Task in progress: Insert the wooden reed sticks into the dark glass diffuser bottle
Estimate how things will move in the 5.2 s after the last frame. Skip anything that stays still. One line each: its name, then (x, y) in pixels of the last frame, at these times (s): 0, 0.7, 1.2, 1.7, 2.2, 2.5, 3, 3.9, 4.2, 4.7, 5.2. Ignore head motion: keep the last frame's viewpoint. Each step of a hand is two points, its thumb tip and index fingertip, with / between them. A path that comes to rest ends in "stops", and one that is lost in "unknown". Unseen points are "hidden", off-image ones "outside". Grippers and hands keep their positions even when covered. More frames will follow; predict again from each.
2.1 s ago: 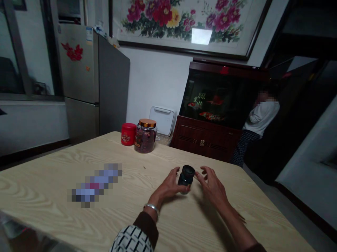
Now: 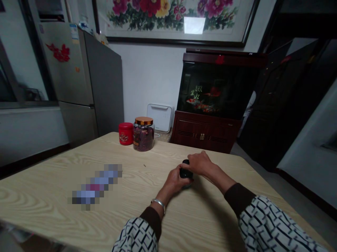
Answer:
round dark bottle cap: (187, 164) (194, 154) (201, 200) stops
wooden reed stick: hidden hidden hidden hidden (218, 172) (219, 147) (202, 148) (197, 152) stops
wooden reed stick: hidden hidden hidden hidden hidden hidden hidden hidden (218, 169) (218, 149) (197, 152)
right hand: (184, 166)/(189, 161) (194, 162)/(191, 150) (200, 208)/(201, 193) (218, 184)/(218, 184) (221, 175)/(220, 177) (216, 149)/(218, 151) (197, 153)/(200, 155) (213, 178)/(212, 180) (218, 166)/(217, 168) (216, 150)/(217, 152) (200, 160)/(200, 162)

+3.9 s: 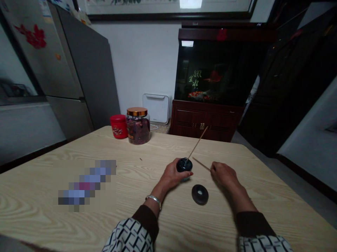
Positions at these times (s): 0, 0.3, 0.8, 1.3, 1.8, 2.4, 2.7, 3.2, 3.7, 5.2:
wooden reed stick: hidden (219, 159) (220, 138) (196, 143) (196, 143) (196, 143) (196, 143) (196, 143) (196, 143) hidden
wooden reed stick: hidden hidden hidden hidden (216, 175) (228, 149) (225, 135) (199, 142) stops
right hand: (214, 169)/(213, 171) (218, 156)/(218, 158) (216, 140)/(218, 141) (199, 152)/(199, 154) (214, 172)/(214, 173) (225, 151)/(227, 149) (217, 140)/(220, 139) (191, 150)/(192, 149) (216, 175)/(216, 177) (208, 141)/(211, 139)

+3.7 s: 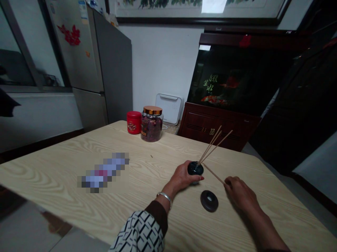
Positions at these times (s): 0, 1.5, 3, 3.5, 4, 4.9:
wooden reed stick: hidden (232, 144) (203, 150) stops
right hand: (226, 183)/(225, 185) (226, 148)/(229, 146) unknown

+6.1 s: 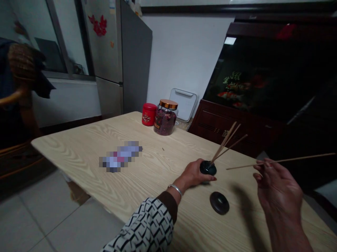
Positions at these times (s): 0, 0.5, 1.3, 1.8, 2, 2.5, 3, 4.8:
dark glass diffuser bottle: (207, 171) (208, 171) (208, 170) (208, 165) (209, 157) (211, 155) (211, 155) (211, 164)
wooden reed stick: (274, 162) (237, 144) hidden hidden hidden hidden hidden hidden
bunch of wooden reed sticks: hidden hidden (225, 146) (226, 139) (225, 134) (227, 132) (227, 132) (226, 141)
left hand: (217, 180)/(208, 165) (216, 180)/(208, 165) (212, 179)/(208, 165) (201, 170)/(197, 152) (196, 165)/(196, 154) (199, 170)/(201, 160) (256, 164)/(242, 116) (206, 173)/(201, 154)
right hand: (261, 163)/(265, 161) (226, 153)/(225, 152) (207, 170)/(208, 163) (206, 166)/(209, 159) (207, 156)/(210, 150) (221, 177)/(219, 171) outside (206, 169)/(210, 160)

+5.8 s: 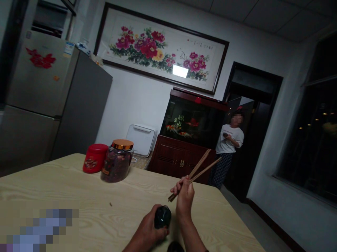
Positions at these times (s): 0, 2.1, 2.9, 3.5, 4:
dark glass diffuser bottle: (162, 218) (161, 218) (162, 210) (162, 220) (161, 220)
wooden reed stick: hidden hidden hidden (197, 215) (200, 187)
bunch of wooden reed sticks: (194, 175) (190, 225) stops

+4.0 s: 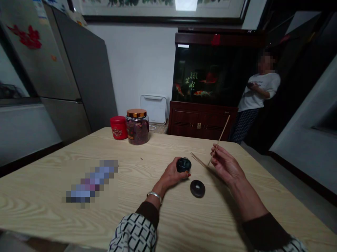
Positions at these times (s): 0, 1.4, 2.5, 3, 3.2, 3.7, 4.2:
wooden reed stick: (219, 140) (211, 154) (212, 171) (221, 131) (208, 132) (199, 137) (190, 142)
right hand: (217, 150)/(216, 145) (212, 157)/(212, 159) (213, 172)/(212, 173) (212, 139)/(213, 139) (199, 143)/(199, 142) (188, 151)/(189, 152) (210, 164)/(211, 165)

